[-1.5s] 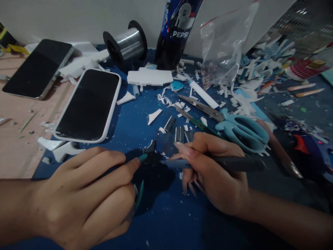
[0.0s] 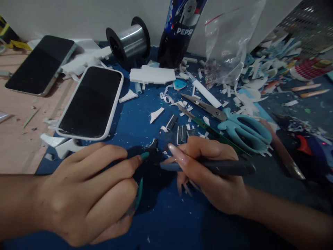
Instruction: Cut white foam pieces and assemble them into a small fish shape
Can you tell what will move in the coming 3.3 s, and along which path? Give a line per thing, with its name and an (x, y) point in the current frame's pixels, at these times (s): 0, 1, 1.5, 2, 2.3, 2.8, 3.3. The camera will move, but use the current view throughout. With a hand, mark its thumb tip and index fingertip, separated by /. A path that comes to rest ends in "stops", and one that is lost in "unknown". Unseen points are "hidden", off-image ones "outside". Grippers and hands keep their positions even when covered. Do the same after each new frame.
grey marker pen: (207, 167) (203, 155) (196, 157) (208, 156) (209, 153) (207, 155) (198, 160)
left hand: (124, 190)/(129, 193) (123, 193)/(125, 191) (126, 209)/(123, 198) (123, 198)/(125, 198) (122, 197)/(123, 198) (122, 200)/(124, 197) (120, 198)/(126, 195)
right hand: (170, 149)/(200, 174) (178, 138)/(199, 165) (169, 145)/(187, 166) (179, 135)/(199, 165) (182, 133)/(198, 162) (179, 135)/(198, 164) (172, 142)/(190, 168)

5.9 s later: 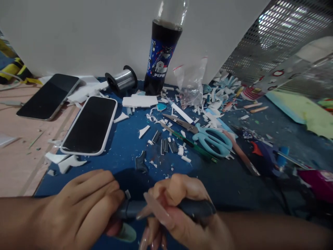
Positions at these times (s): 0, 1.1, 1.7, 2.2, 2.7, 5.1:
grey marker pen: (166, 210) (160, 129) stops
small black and white foam piece: (141, 162) (141, 162) (137, 173) (134, 173) (136, 172) (133, 161)
green utility knife: (191, 144) (191, 144) (191, 144) (191, 144) (191, 144) (213, 114)
right hand: (155, 220)/(169, 218) (161, 142)/(157, 132) (139, 178)/(140, 164) (140, 174)/(136, 154) (140, 179)/(136, 152) unknown

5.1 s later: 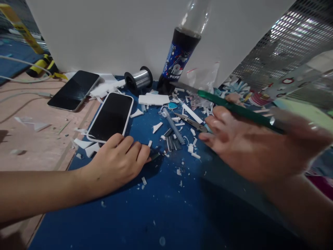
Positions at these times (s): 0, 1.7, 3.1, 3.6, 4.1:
green utility knife: (237, 110) hidden (180, 169) (183, 165) (187, 160)
left hand: (151, 154)/(139, 151) (150, 149)/(143, 152) (150, 154)/(139, 154) (150, 157)/(141, 158) (151, 156)/(138, 158)

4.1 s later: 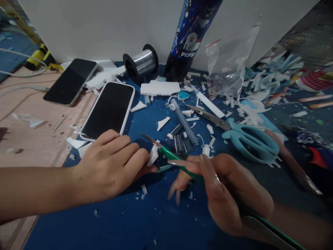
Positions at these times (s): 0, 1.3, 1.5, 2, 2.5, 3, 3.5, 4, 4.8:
small black and white foam piece: (153, 156) (153, 150) (152, 150) (152, 152) (153, 154) (152, 148) (153, 149) (153, 148) (152, 144)
green utility knife: (203, 181) (216, 183) (215, 177) (211, 177) (212, 173) (216, 174) (209, 170) (201, 166) (207, 164)
left hand: (153, 161)/(137, 163) (156, 157)/(163, 154) (156, 153)/(165, 155) (155, 155)/(157, 164) (157, 158)/(162, 165) (155, 153)/(168, 154) (156, 156)/(158, 164) (152, 155)/(171, 161) (153, 154)/(170, 153)
right hand: (194, 172)/(187, 182) (213, 170)/(188, 185) (222, 165)/(192, 175) (204, 167)/(207, 165) (215, 161)/(193, 166) (225, 165)/(201, 166) (209, 150)/(180, 187) (217, 149)/(197, 164) (233, 140)/(204, 159)

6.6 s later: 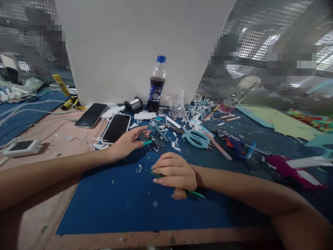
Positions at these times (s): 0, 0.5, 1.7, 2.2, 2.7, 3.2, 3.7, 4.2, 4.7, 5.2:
green utility knife: (174, 183) (173, 196) (166, 167) (164, 167) (175, 168) (192, 134) (187, 140) stops
teal triangular piece: (159, 118) (159, 118) (159, 118) (159, 120) (160, 122) (161, 125) (155, 141) (140, 157) (143, 148) (143, 146)
left hand: (146, 143)/(149, 128) (148, 143)/(149, 133) (148, 138)/(151, 123) (160, 117)/(169, 111) (159, 122)/(161, 115) (161, 125)/(164, 123) (159, 140)/(160, 137) (149, 165)/(139, 151) (147, 148)/(146, 142) (137, 120)/(134, 109)
right hand: (169, 212)/(154, 187) (177, 246)/(160, 199) (161, 166)/(160, 176) (165, 173)/(158, 176) (165, 177)/(162, 170) (187, 136)/(183, 136) (190, 137)/(180, 136) unknown

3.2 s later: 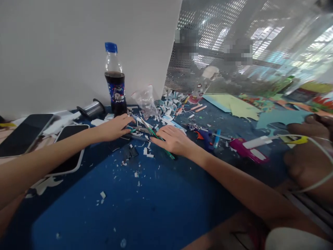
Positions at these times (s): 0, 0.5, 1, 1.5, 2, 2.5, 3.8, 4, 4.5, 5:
green utility knife: (157, 139) (153, 146) stops
teal triangular piece: (130, 128) (117, 154) (98, 181) (102, 167) (104, 164) stops
spool of silver wire: (92, 110) (92, 110) (92, 110) (92, 110) (92, 110) (97, 105) (85, 76) (100, 89) (95, 93) (91, 104)
left hand: (129, 128)/(133, 124) (121, 153)/(124, 147) (110, 190)/(98, 173) (106, 168)/(106, 157) (93, 131)/(85, 117) (97, 105)/(96, 101) (91, 83)/(85, 72) (101, 99)/(97, 75) (100, 101)/(94, 83) (90, 102)/(88, 99)

